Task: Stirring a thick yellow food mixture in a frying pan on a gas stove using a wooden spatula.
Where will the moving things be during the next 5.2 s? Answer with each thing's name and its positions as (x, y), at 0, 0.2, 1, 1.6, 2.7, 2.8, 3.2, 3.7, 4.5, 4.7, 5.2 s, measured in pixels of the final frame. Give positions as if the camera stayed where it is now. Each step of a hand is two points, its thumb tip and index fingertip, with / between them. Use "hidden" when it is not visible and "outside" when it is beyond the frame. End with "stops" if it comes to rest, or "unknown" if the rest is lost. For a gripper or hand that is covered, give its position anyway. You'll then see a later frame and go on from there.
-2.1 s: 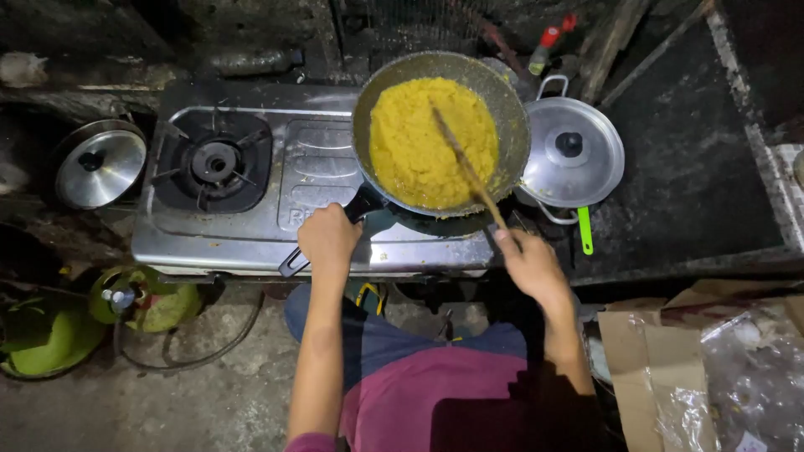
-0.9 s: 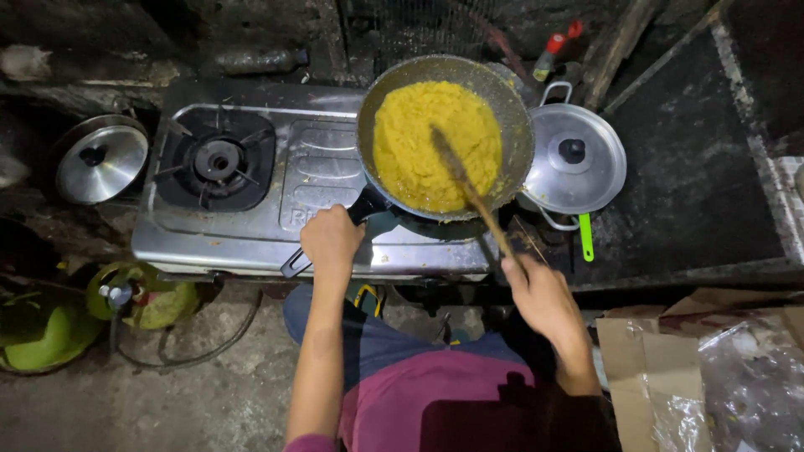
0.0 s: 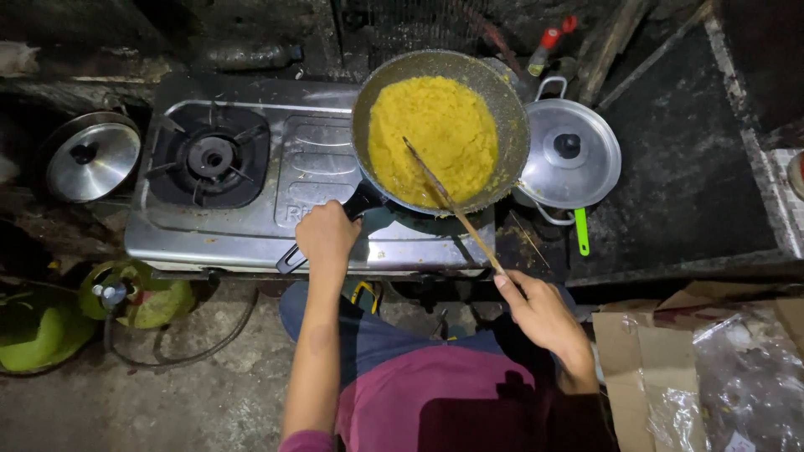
wooden spatula: (454, 208) (459, 188) (456, 189) (450, 189) (495, 175) (463, 189) (494, 171) (462, 146) (430, 183) (489, 170) (437, 151)
right hand: (499, 276)/(499, 280) (496, 263)/(487, 270) (497, 255)/(487, 264) (489, 255)/(478, 266) (511, 240)/(503, 251) (490, 255)/(483, 267) (509, 236)/(507, 244) (479, 206)/(482, 215) (481, 252)/(489, 256) (524, 245)/(535, 256) (487, 197)/(506, 193)

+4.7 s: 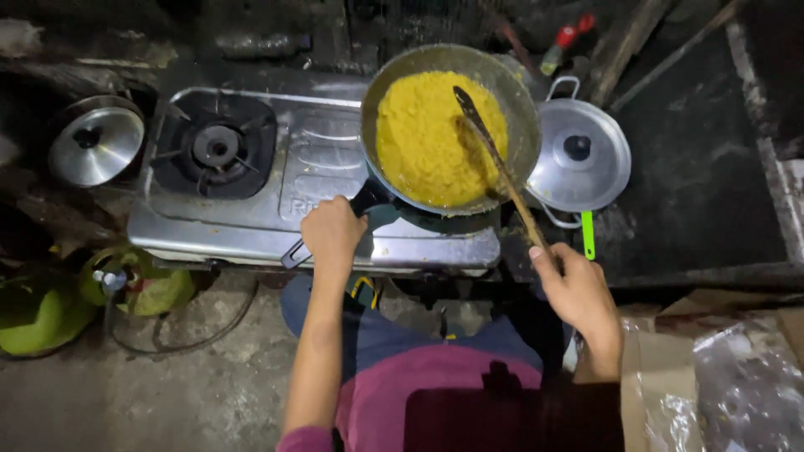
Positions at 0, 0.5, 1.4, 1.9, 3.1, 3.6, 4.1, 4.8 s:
wooden spatula: (500, 171) (448, 150) (497, 174) (508, 172) (473, 185) (594, 172) (571, 183) (523, 194)
right hand: (533, 249)/(543, 260) (497, 199)/(516, 195) (536, 227)/(552, 235) (553, 228)/(566, 223) (521, 235)/(539, 216) (651, 222)/(676, 210) (645, 204)/(681, 201) (577, 237)/(585, 229)

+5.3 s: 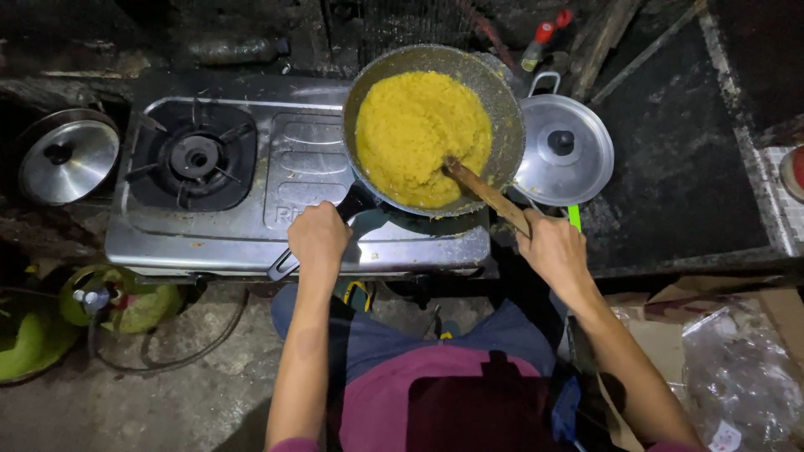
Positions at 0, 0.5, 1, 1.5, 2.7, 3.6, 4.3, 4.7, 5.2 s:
wooden spatula: (482, 192) (485, 193) (467, 171) (475, 172) (490, 177) (548, 196) (479, 185) stops
right hand: (520, 238)/(525, 220) (516, 237)/(520, 220) (500, 240)/(502, 251) (516, 249)/(502, 252) (546, 254)/(552, 230) (633, 231)/(656, 217) (508, 230)/(518, 226) (506, 237)/(514, 223) (498, 232)/(509, 225)

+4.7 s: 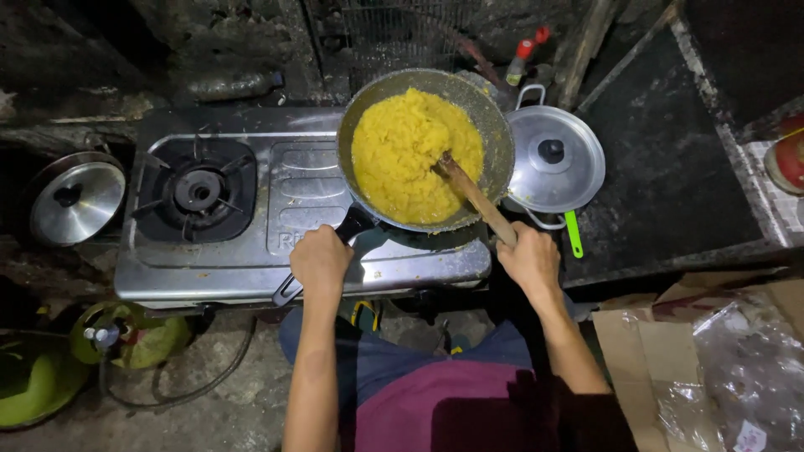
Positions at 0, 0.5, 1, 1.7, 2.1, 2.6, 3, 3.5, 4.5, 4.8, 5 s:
wooden spatula: (471, 193) (475, 193) (475, 205) (527, 157) (507, 165) (495, 170) (489, 169) (479, 184) (484, 189) (481, 198) (501, 175)
right hand: (504, 247)/(512, 232) (496, 243)/(507, 235) (508, 257)/(516, 238) (614, 210)/(605, 189) (567, 210)/(569, 206) (541, 209)/(544, 189) (540, 209)/(538, 187) (575, 204)/(568, 201) (531, 236)/(533, 217) (543, 242)/(542, 226) (598, 218)/(588, 208)

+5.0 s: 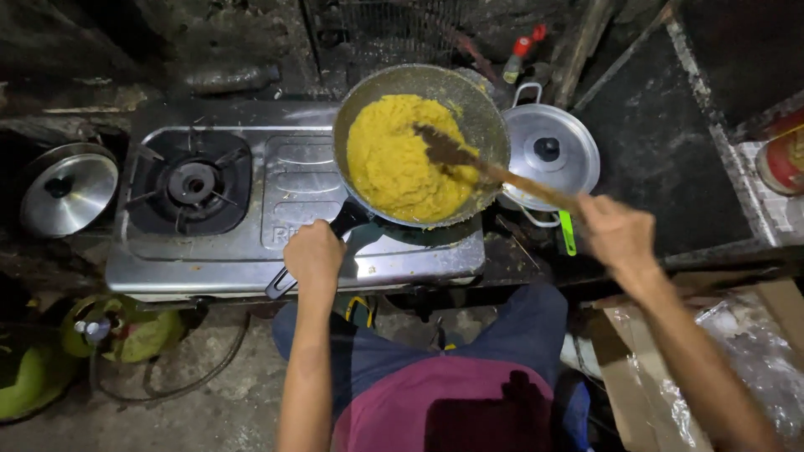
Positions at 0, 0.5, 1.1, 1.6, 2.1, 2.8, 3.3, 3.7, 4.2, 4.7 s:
wooden spatula: (495, 172) (521, 175) (469, 190) (462, 190) (495, 187) (493, 159) (484, 181) (528, 175) (523, 167) (488, 165)
right hand: (590, 216)/(581, 205) (594, 195)/(601, 195) (511, 231)/(511, 214) (519, 220)/(519, 221) (586, 214)/(579, 212) (541, 198)/(551, 187) (546, 223)/(546, 211) (609, 215)/(621, 195) (589, 197)/(601, 196) (539, 204)/(537, 183)

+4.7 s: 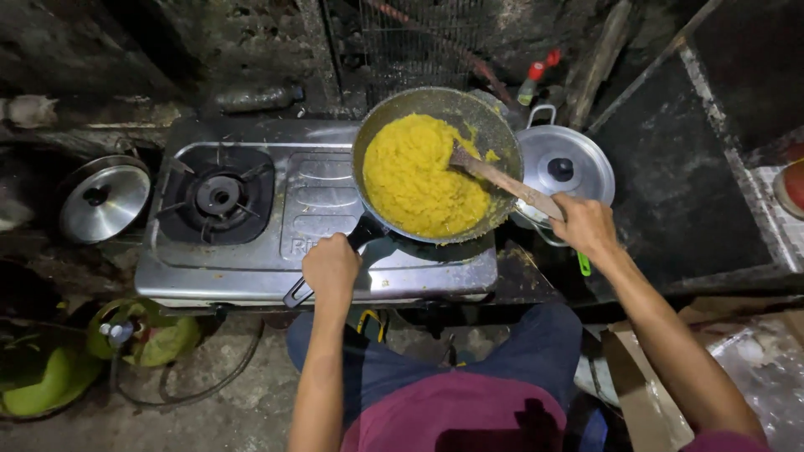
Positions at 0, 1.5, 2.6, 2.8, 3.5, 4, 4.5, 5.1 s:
wooden spatula: (502, 182) (492, 229) (457, 209) (490, 198) (484, 224) (471, 214) (486, 201) (528, 176)
right hand: (553, 221)/(551, 200) (542, 255)/(540, 244) (476, 277)/(462, 278) (533, 268)/(538, 266) (526, 263)/(531, 261) (494, 271)/(493, 274) (501, 268)/(508, 286) (585, 254)/(600, 234)

